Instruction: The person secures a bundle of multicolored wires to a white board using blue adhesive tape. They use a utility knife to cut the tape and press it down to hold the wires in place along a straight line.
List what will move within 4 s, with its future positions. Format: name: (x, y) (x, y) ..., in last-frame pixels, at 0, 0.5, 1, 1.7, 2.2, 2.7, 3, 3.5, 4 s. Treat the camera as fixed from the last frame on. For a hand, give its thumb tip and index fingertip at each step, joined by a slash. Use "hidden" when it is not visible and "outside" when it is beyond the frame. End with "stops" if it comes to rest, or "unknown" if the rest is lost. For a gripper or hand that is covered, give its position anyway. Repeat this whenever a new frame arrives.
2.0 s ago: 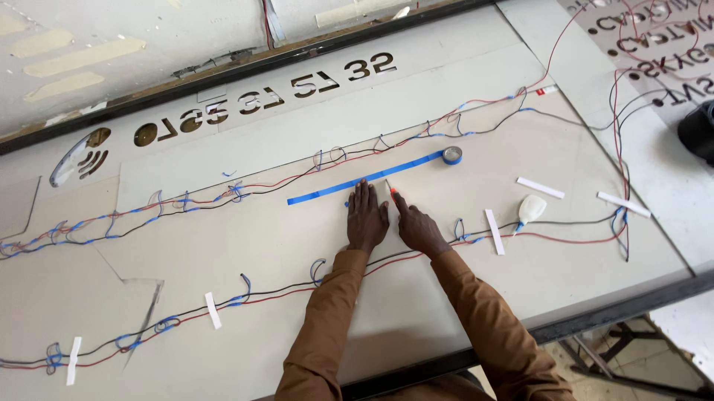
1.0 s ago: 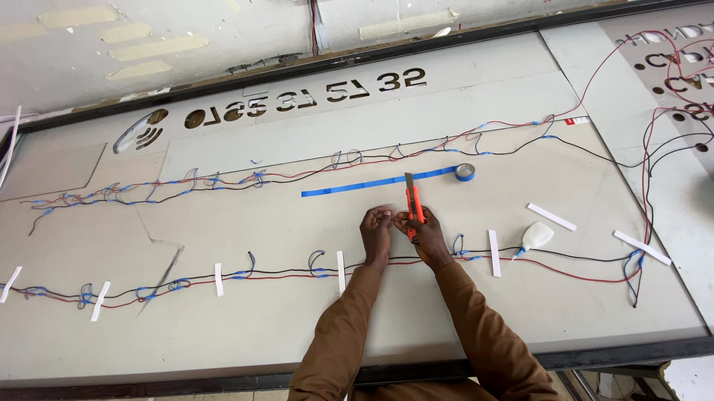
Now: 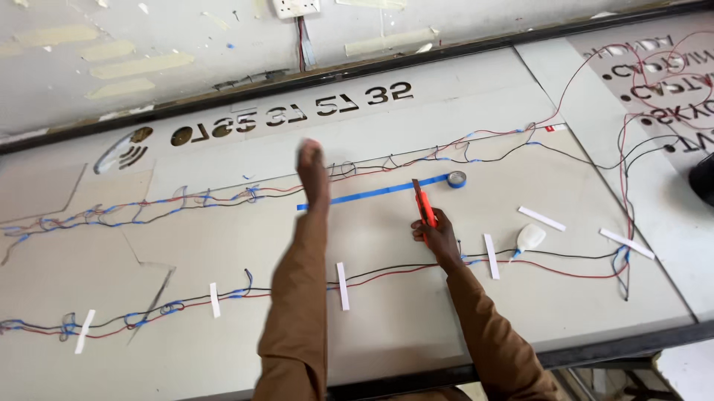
orange utility knife: (426, 209) (421, 210) (443, 201) (441, 194) (449, 209) (358, 245) stops
left hand: (315, 131)/(318, 133) (417, 223)/(400, 204) (439, 202)/(428, 184) (443, 201)/(434, 184) (441, 204)/(437, 190) (296, 214)/(289, 201) (291, 213)/(291, 205) (291, 214)/(294, 211) (291, 213)/(296, 212)
right hand: (412, 226)/(419, 209) (411, 217)/(419, 204) (442, 211)/(442, 188) (441, 206)/(442, 188) (450, 223)/(451, 202) (362, 262)/(350, 237) (303, 218)/(302, 210) (299, 205)/(291, 206) (296, 205)/(290, 203)

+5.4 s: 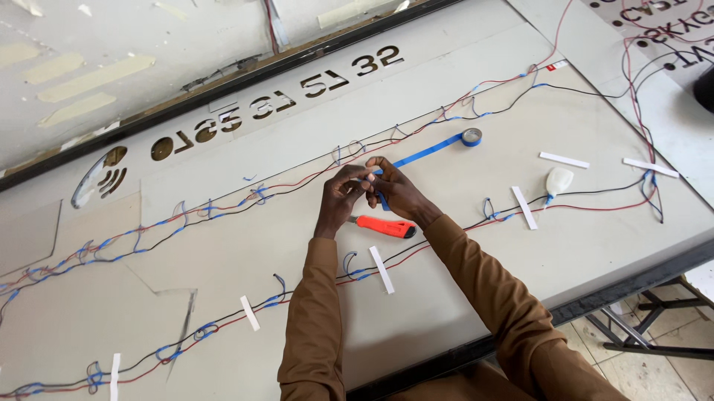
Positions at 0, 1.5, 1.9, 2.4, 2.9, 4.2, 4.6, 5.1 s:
short piece of blue tape: (379, 187) (411, 139) (407, 135) (415, 140) (421, 136) (406, 127) (408, 127) (412, 137)
red and black wire bundle: (378, 145) (404, 135) stops
left hand: (377, 184)/(377, 170) (416, 128)/(419, 117) (410, 124)/(410, 112) (417, 122)/(422, 117) (424, 132)/(422, 125) (412, 127)/(412, 116) (412, 126)/(415, 125) (409, 128)/(419, 124)
right hand: (363, 176)/(361, 165) (410, 132)/(409, 133) (404, 129)/(403, 125) (409, 130)/(405, 136) (404, 120)/(405, 129) (407, 125)/(405, 127) (414, 119)/(411, 99) (418, 139)/(398, 119)

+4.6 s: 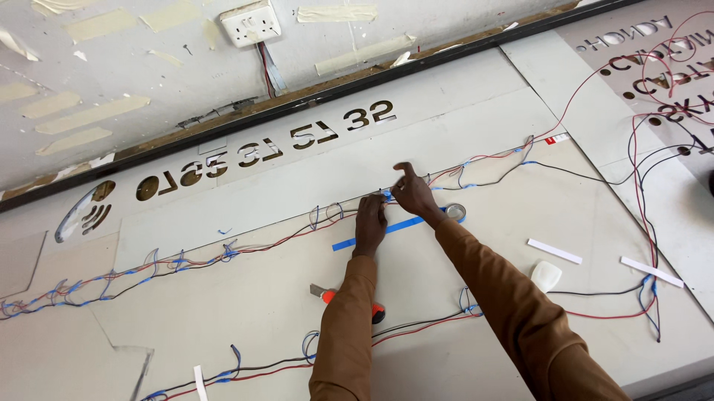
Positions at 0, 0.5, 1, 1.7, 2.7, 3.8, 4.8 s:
left hand: (388, 198)/(391, 197) (385, 200)/(395, 196) (381, 192)/(389, 192) (390, 201)/(392, 190) (390, 192)/(393, 193) (391, 196)/(388, 179) (390, 193)/(396, 196)
right hand: (391, 190)/(390, 168) (394, 210)/(375, 188) (385, 213)/(375, 192) (386, 190)/(386, 199) (393, 200)/(380, 182) (389, 190)/(388, 195) (383, 189)/(378, 190)

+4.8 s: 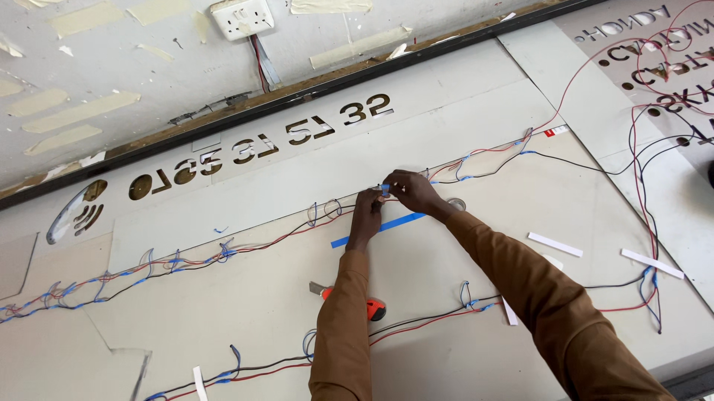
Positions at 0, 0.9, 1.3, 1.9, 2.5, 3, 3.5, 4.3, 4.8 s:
short piece of blue tape: (386, 190) (389, 201) (384, 193) (390, 198) (393, 205) (384, 195) (388, 204) stops
left hand: (388, 191)/(394, 194) (391, 196)/(394, 195) (387, 193)/(394, 190) (394, 196)/(396, 193) (391, 203)/(394, 195) (384, 190)/(386, 201) (388, 200)/(389, 189) (389, 188)/(390, 195) (369, 177)/(379, 187)
right hand: (381, 187)/(376, 188) (397, 202)/(375, 187) (382, 192)/(376, 190) (380, 198)/(382, 186) (395, 209)/(380, 191) (385, 208)/(378, 199) (380, 207)/(382, 208) stops

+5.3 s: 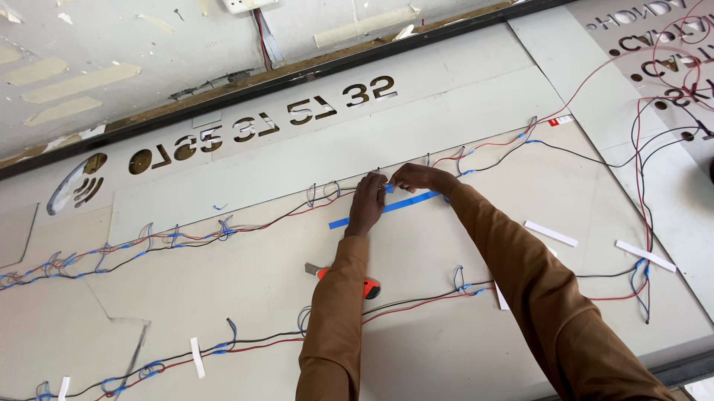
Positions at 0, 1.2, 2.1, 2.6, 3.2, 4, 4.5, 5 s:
short piece of blue tape: (339, 223) (339, 223) (339, 223) (339, 223) (339, 223) (339, 223) (326, 229) (320, 235)
red and black wire bundle: (380, 188) (379, 187) (384, 186) (385, 189) (383, 189) (355, 190) stops
left hand: (388, 186)/(393, 177) (384, 187)/(388, 168) (399, 178)/(399, 172) (403, 191)/(399, 188) (397, 183)/(396, 188) (303, 233)/(297, 231) (287, 236)/(289, 236) (286, 239)/(289, 239)
right hand: (386, 188)/(391, 196) (380, 185)/(384, 190) (389, 192)/(385, 200) (386, 184)/(390, 187) (384, 186)/(387, 188) (345, 225)/(341, 222) (330, 227)/(318, 227) (321, 229)/(315, 229)

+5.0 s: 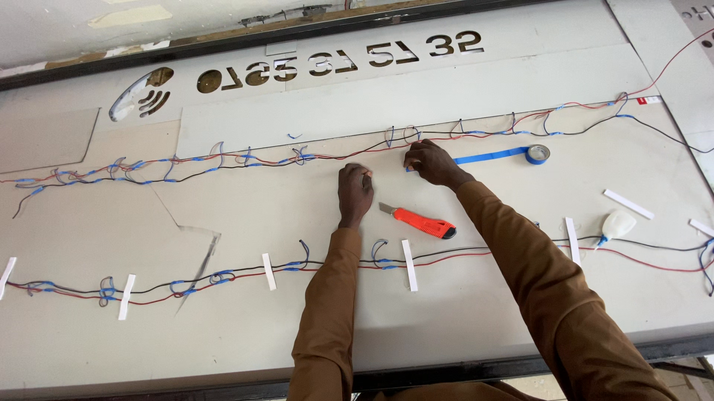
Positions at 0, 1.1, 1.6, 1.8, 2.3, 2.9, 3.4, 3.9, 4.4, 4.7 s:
short piece of blue tape: (409, 168) (514, 138) (522, 174) (510, 173) (501, 160) (481, 148) (465, 133) (469, 132) stops
red and black wire bundle: (436, 135) (436, 135) (436, 135) (436, 135) (436, 135) (452, 126) stops
left hand: (372, 169)/(374, 170) (450, 139)/(447, 129) (522, 160)/(521, 153) (509, 164)/(504, 160) (483, 150)/(486, 144) (467, 124)/(466, 126) (472, 114)/(473, 116) (473, 117)/(473, 116) (469, 117)/(468, 114) (470, 123)/(470, 114)
right hand: (402, 167)/(396, 166) (499, 126)/(499, 119) (501, 161)/(490, 148) (500, 159)/(485, 155) (487, 156)/(484, 164) (467, 141)/(462, 145) (456, 125)/(452, 125) (457, 125)/(456, 121) stops

